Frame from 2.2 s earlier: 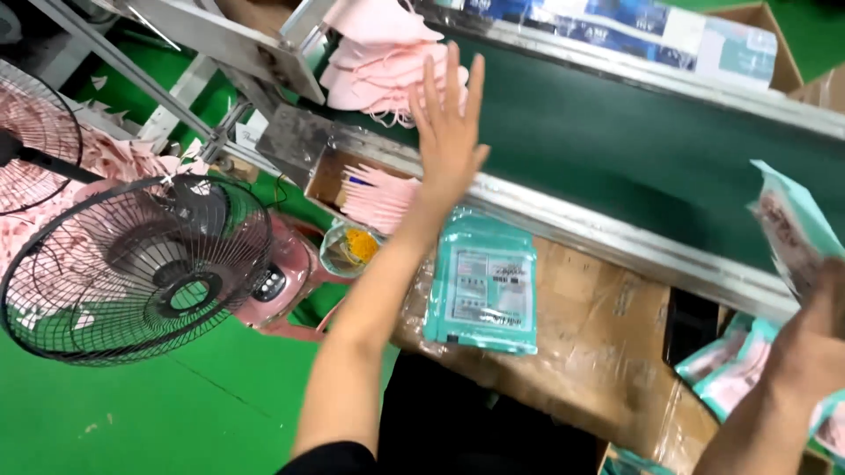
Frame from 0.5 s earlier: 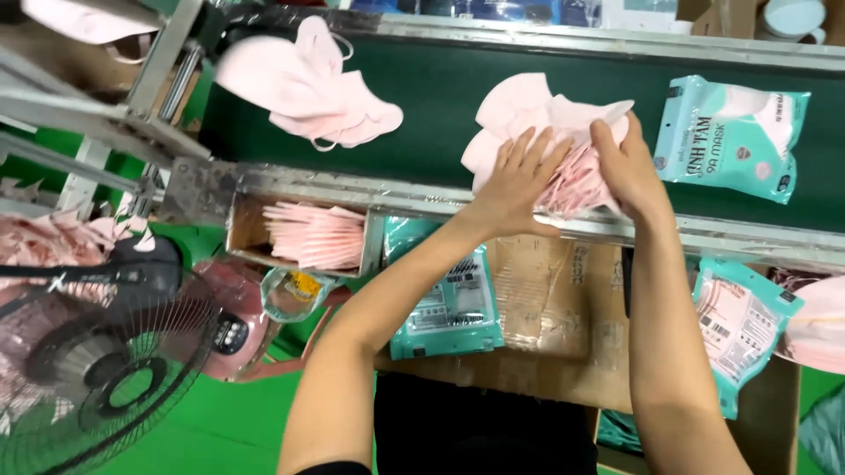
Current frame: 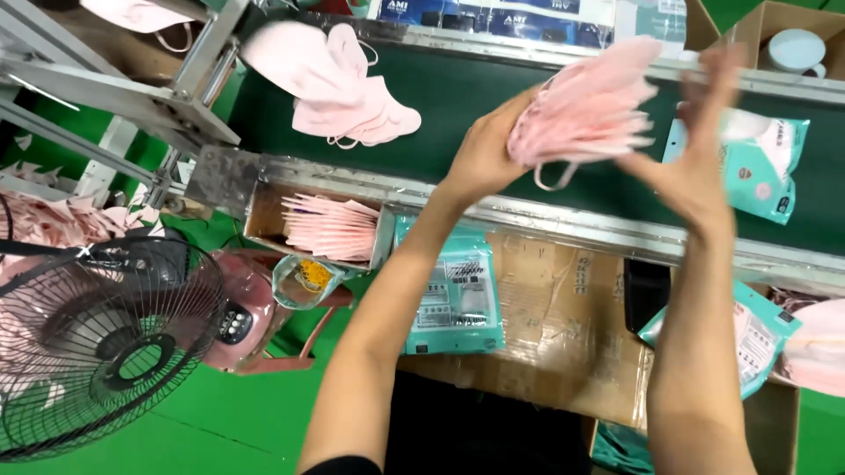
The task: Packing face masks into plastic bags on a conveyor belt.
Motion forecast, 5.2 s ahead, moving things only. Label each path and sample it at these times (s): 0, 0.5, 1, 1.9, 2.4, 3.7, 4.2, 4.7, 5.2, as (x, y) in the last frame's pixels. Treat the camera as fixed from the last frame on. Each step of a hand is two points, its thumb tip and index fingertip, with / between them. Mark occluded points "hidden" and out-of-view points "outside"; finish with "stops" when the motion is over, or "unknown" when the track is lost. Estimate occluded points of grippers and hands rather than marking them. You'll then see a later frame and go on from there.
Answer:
stack of pink masks: (584, 112) (589, 121) (587, 136) (322, 164) (322, 226) (319, 200) stops
stack of pink masks: (357, 108) (357, 108) (357, 108) (357, 108) (357, 108) (357, 108) (357, 108) (512, 115) (442, 96)
left hand: (550, 154)/(545, 86) (555, 167)/(537, 97) (556, 173)/(530, 85) (371, 250)/(346, 228) (297, 258)/(246, 228) (331, 234)/(317, 211) (292, 214)/(289, 198) (515, 159)/(475, 84) (442, 117)/(434, 105)
right hand: (613, 158)/(725, 63) (589, 169)/(673, 57) (578, 167)/(589, 112) (342, 182)/(346, 158) (319, 231)/(311, 206) (382, 230)/(384, 218) (324, 197)/(317, 189) (596, 105)/(620, 96) (497, 70)/(523, 51)

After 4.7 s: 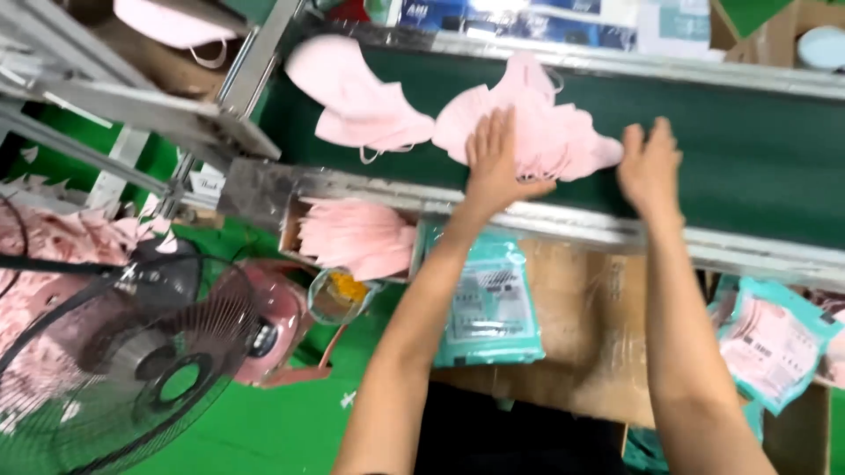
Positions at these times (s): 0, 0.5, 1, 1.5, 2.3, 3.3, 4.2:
stack of pink masks: (535, 132) (464, 113) (580, 213) (605, 336) (558, 322) (556, 317) (566, 348)
teal mask bag: (488, 298) (488, 298) (488, 298) (488, 298) (465, 283) (540, 280) (621, 358)
left hand: (549, 180)/(510, 105) (476, 138)/(467, 125) (576, 246)/(569, 224) (602, 381)/(600, 302) (472, 341)/(480, 331) (551, 333)/(540, 305) (578, 330)/(583, 316)
right hand: (629, 126)/(652, 116) (525, 89)/(552, 71) (637, 303)/(646, 259) (602, 372)/(670, 321) (580, 327)/(569, 311) (582, 318)/(611, 306) (664, 355)/(699, 338)

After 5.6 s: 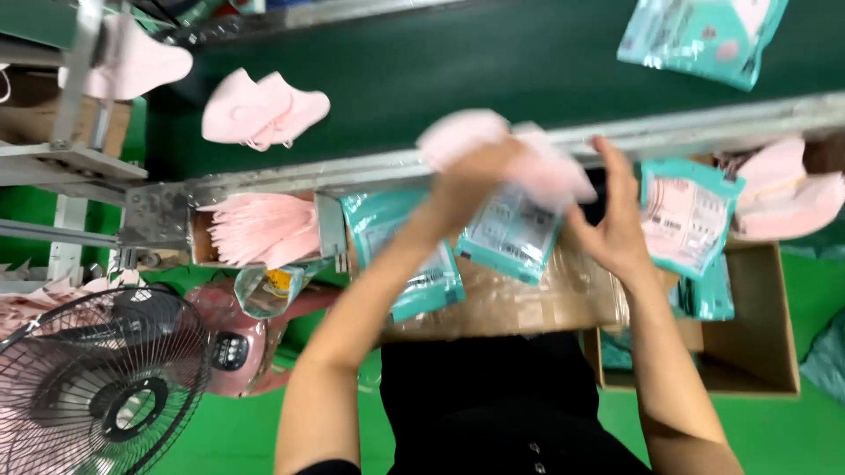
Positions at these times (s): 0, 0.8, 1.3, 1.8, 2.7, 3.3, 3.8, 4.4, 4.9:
stack of pink masks: (508, 156) (559, 279) (585, 280) (545, 278) (547, 284) (526, 228) (568, 267) (584, 303) (554, 303)
teal mask bag: (512, 231) (512, 231) (532, 234) (536, 218) (631, 187) (633, 208) (734, 257) (617, 289) (559, 294)
left hand: (497, 164)/(518, 139) (543, 307)/(528, 249) (502, 273)/(511, 257) (517, 266)/(517, 255) (517, 255)/(503, 234) (543, 266)/(532, 243) (594, 262)/(600, 238) (541, 264)/(533, 267) (542, 261)/(539, 249)
right hand: (575, 204)/(604, 144) (553, 303)/(559, 264) (598, 299)/(597, 292) (565, 272)/(557, 256) (567, 267)/(584, 251) (569, 270)/(560, 258) (603, 283)/(613, 264) (635, 259)/(640, 269) (593, 263)/(598, 257)

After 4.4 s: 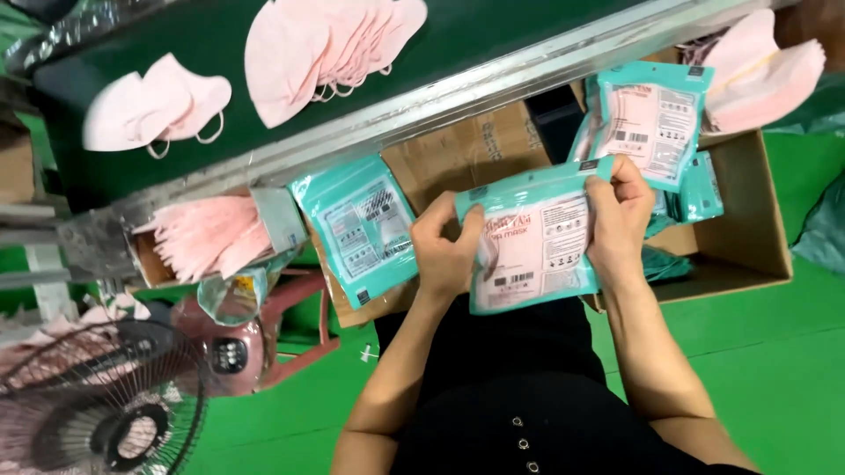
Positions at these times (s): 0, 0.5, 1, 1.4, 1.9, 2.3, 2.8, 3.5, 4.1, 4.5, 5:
stack of pink masks: (528, 244) (501, 249) hidden hidden hidden hidden hidden hidden hidden hidden hidden
teal mask bag: (535, 235) (490, 246) (538, 0) (538, 0) (538, 0) (538, 0) (538, 0) (538, 0) (538, 0) (538, 0) hidden
stack of pink masks: (330, 50) (330, 50) (369, 53) (501, 193) (499, 204) (510, 184) (427, 251) (452, 214) (451, 185) (483, 241) (483, 258)
teal mask bag: (359, 227) (359, 227) (359, 227) (359, 227) (359, 227) (349, 222) (354, 219) (404, 181) (456, 180) (482, 236) (480, 252)
left hand: (478, 211)/(470, 215) (475, 208)/(470, 195) (382, 66)/(389, 43) (493, 237)/(425, 159) (495, 225)/(475, 184) (391, 280)/(388, 271) (382, 256)/(377, 253) (434, 229)/(420, 210) (508, 278)/(506, 255) (432, 223)/(429, 210) (439, 230)/(436, 216)
right hand: (583, 181)/(589, 191) (536, 196)/(541, 188) (504, 147)/(504, 110) (511, 208)/(506, 180) (498, 239)/(517, 174) (532, 175)/(525, 154) (433, 226)/(428, 211) (463, 196)/(477, 177) (500, 197)/(496, 186) (535, 197)/(545, 170) (523, 197)/(523, 185)

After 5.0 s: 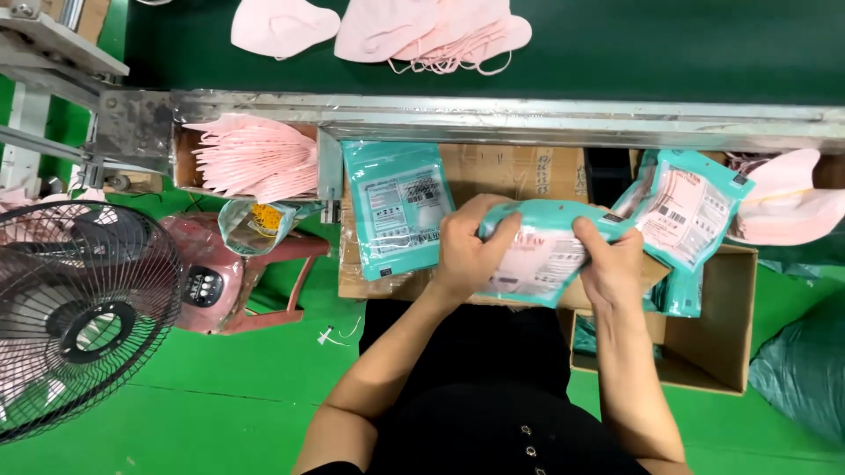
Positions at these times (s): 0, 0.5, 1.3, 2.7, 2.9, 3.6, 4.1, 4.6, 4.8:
teal mask bag: (547, 251) (698, 64) stops
stack of pink masks: (433, 30) (425, 20) (554, 229) (459, 255) (462, 248) (518, 229) (518, 194) (531, 222) (552, 239)
teal mask bag: (399, 207) (399, 207) (399, 207) (400, 187) (397, 186) (504, 173) (484, 146) (540, 218) (587, 239)
left hand: (519, 217)/(519, 204) (502, 76)/outside (536, 272)/(528, 189) (424, 251)/(435, 233) (424, 250)/(433, 228) (493, 249)/(485, 240) (499, 216)/(494, 200) (560, 261)/(570, 238) (548, 234)/(554, 214)
right hand: (582, 223)/(585, 213) (672, 112)/(712, 94) (546, 272)/(569, 215) (476, 241)/(469, 233) (477, 236)/(468, 228) (530, 214)/(537, 207) (539, 232)/(525, 223) (569, 247)/(576, 229) (593, 246)/(618, 227)

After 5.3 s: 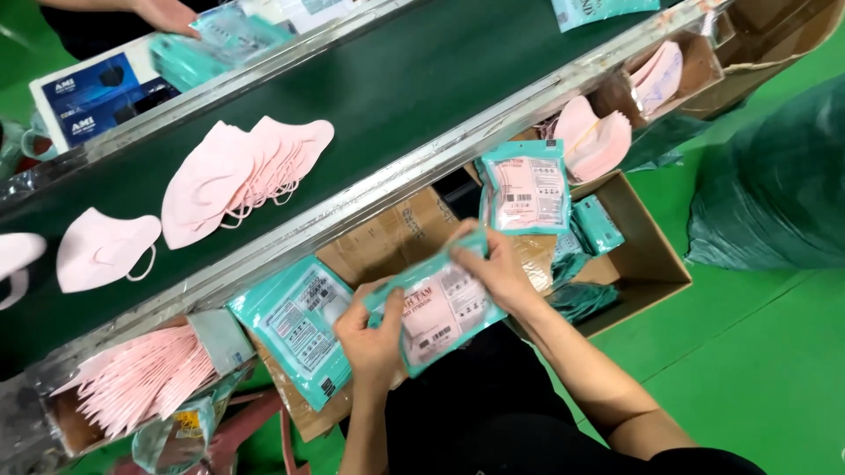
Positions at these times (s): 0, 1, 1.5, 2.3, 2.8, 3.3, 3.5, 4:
stack of pink masks: (436, 310) (377, 98) (377, 98) (377, 98) hidden hidden hidden hidden
teal mask bag: (438, 302) (366, 101) (366, 101) (366, 101) (366, 101) hidden hidden hidden
stack of pink masks: (244, 172) (195, 189) (238, 171) (444, 270) (425, 271) (418, 257) (382, 292) (365, 341)
teal mask bag: (298, 327) (298, 327) (298, 327) (298, 327) (298, 327) (265, 348) (273, 336) (280, 332)
filled teal mask bags: (526, 189) (487, 176) (373, 121) stops
left hand: (393, 289)/(389, 290) (265, 200)/(190, 165) (262, 180)/(258, 154) (453, 287)/(414, 245) (439, 292)/(379, 252) (334, 363)/(328, 351) (317, 365)/(313, 353) (312, 347)/(306, 342)
right hand: (456, 246)/(457, 246) (517, 203)/(489, 182) (462, 144)/(455, 81) (450, 290)/(447, 222) (431, 299)/(431, 243) (439, 252)/(433, 235) (401, 270)/(392, 259) (367, 322)/(367, 311)

